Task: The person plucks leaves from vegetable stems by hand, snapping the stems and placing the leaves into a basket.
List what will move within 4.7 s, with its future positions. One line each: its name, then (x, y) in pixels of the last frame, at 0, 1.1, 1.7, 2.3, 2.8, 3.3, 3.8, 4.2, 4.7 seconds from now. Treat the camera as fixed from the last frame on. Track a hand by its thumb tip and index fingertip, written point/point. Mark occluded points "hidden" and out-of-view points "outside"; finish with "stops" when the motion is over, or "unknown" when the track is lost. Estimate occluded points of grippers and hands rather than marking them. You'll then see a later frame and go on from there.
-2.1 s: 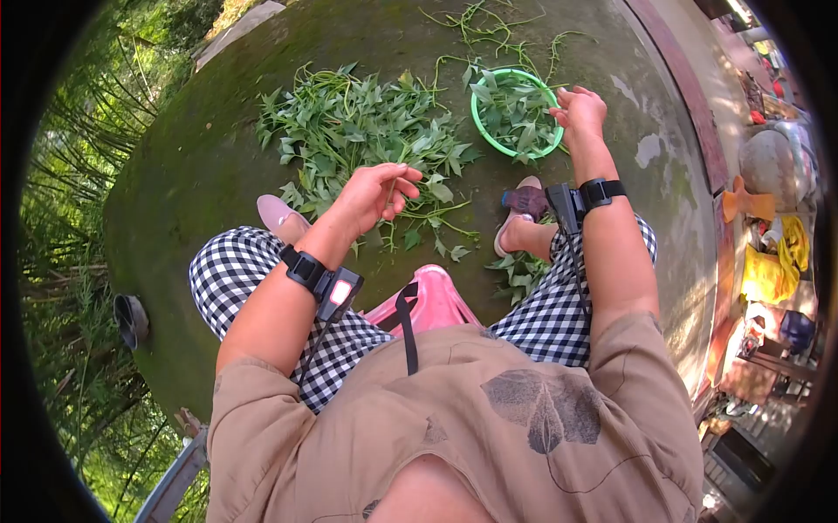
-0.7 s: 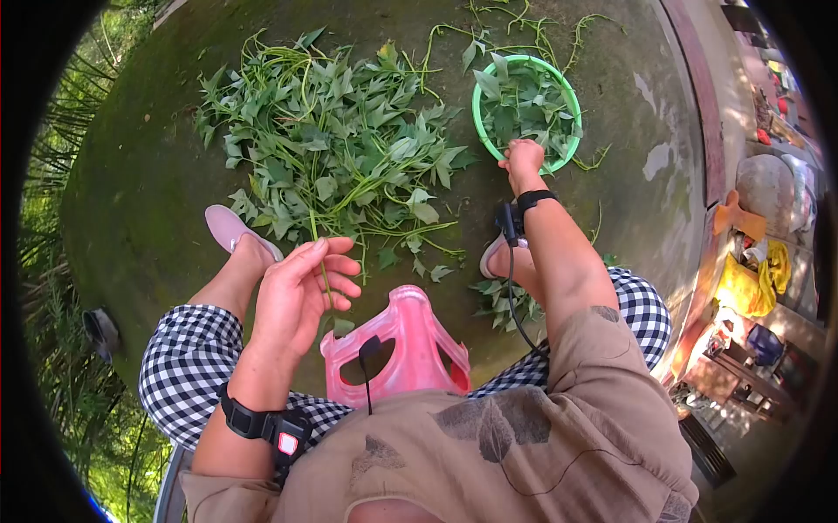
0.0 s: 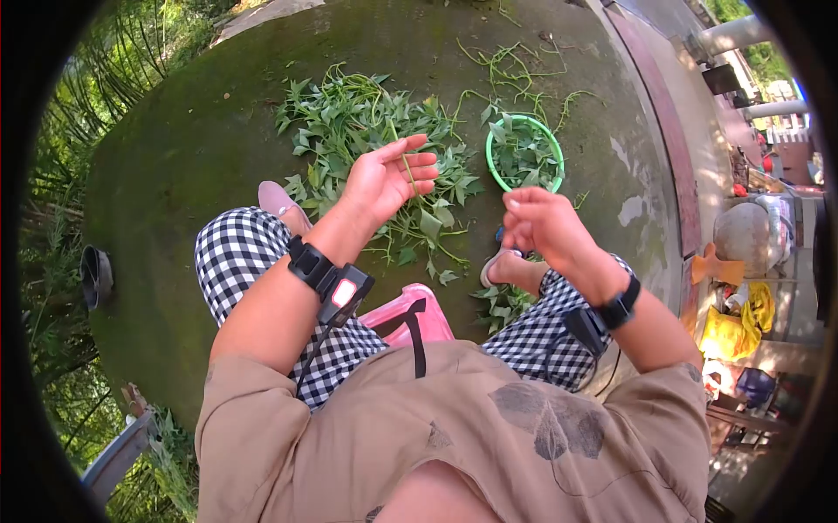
thin green stalk with a leaf: (406, 163) (440, 155) (450, 156) (454, 169) (443, 174) (457, 155) (512, 158) (498, 151) (477, 151)
left hand: (400, 143)/(424, 140) (427, 139)/(434, 142) (444, 140)/(452, 147) (445, 160)/(445, 168) (440, 167)/(441, 172) (415, 160)/(416, 168) (387, 225)/(390, 224) (407, 285)/(408, 277) (452, 173)/(447, 160)
right hand: (513, 202)/(506, 201) (457, 176)/(459, 174) (450, 169)/(453, 167) (462, 174)/(468, 170) (446, 181)/(453, 174) (487, 137)/(489, 144) (549, 123)/(549, 131) (516, 125)/(518, 132) (488, 134)/(485, 139)

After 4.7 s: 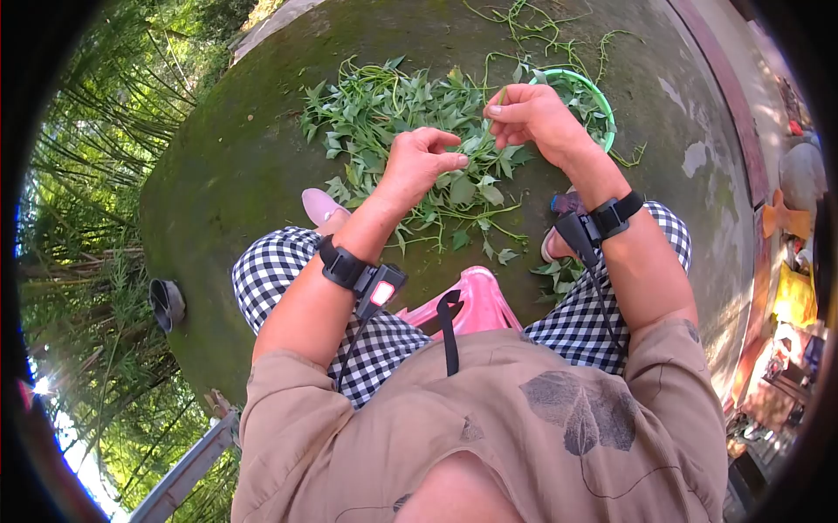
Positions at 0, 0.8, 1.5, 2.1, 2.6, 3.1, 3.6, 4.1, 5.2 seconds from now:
thin green stalk with a leaf: (484, 131) (471, 156) (501, 130) (491, 143) (476, 156) (486, 168) (574, 116) (559, 121) hidden
leafy green vine sprig: hidden hidden hidden hidden hidden hidden hidden (446, 165) (411, 145)
left hand: (464, 160)/(458, 145) (466, 162)/(459, 163) (463, 160)/(459, 161) (473, 152)/(469, 156) (468, 154)/(466, 150) (475, 161)/(478, 158) (451, 191)/(453, 178) (405, 197)/(421, 171) (360, 115)/(355, 103)
right hand: (492, 108)/(490, 114) (479, 155)/(476, 151) (550, 93)/(547, 94) (512, 138)/(511, 138) (479, 144)/(480, 147) (491, 154)/(492, 158) (595, 96)/(594, 97) (589, 102)/(590, 100) (428, 158)/(428, 151)

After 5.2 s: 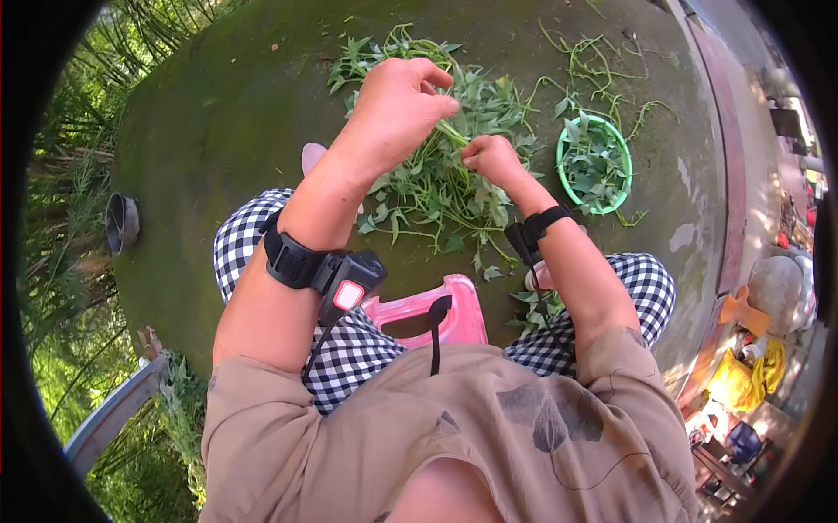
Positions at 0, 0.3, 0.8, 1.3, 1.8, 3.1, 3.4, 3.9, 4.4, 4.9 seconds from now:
leafy green vine sprig: (466, 149) (535, 211) (545, 179) (552, 170) (599, 159) (519, 188) (533, 176) (551, 174) (535, 175) (541, 188)
left hand: (452, 103)/(445, 84) (514, 127)/(500, 124) (561, 146)/(555, 156) (566, 133)/(567, 142) (537, 91)/(532, 91) (540, 154)/(532, 151) (544, 137)/(541, 141) (532, 132)/(530, 134) (543, 138)/(539, 137) (533, 148)/(530, 150)
right hand: (466, 164)/(467, 156) (558, 192)/(550, 187) (592, 157)/(590, 154) (585, 119)/(578, 122) (652, 109)/(640, 116) (662, 163)/(669, 166) (570, 164)/(565, 167) (564, 157)/(561, 162) (552, 156)/(550, 161) (556, 168)/(558, 176)

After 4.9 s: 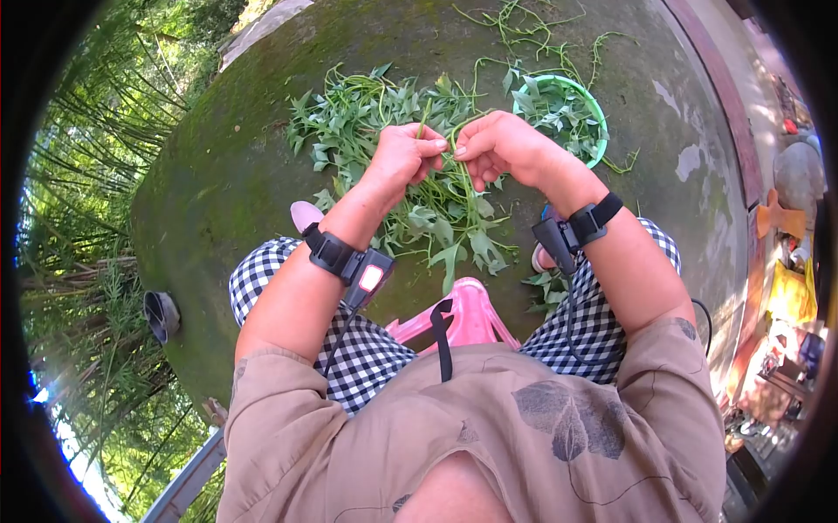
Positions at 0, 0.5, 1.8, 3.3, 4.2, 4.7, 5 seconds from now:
leafy green vine sprig: (462, 177) (465, 160) (443, 169) (449, 217) (440, 177) (436, 186) (437, 190)
single green leaf with short stalk: hidden hidden hidden hidden (472, 159) (557, 137) (563, 132)
left hand: (443, 142)/(441, 145) (455, 140)/(455, 144) (451, 148)/(448, 156) (452, 162)/(458, 165) (431, 125)/(441, 127) (424, 133)/(431, 137) (434, 135)/(439, 140)
right hand: (459, 153)/(466, 160) (467, 121)/(475, 125) (471, 136)/(472, 129) (708, 294)/(713, 282) (473, 139)/(478, 142) (571, 83)/(574, 88) (604, 94)/(608, 93)

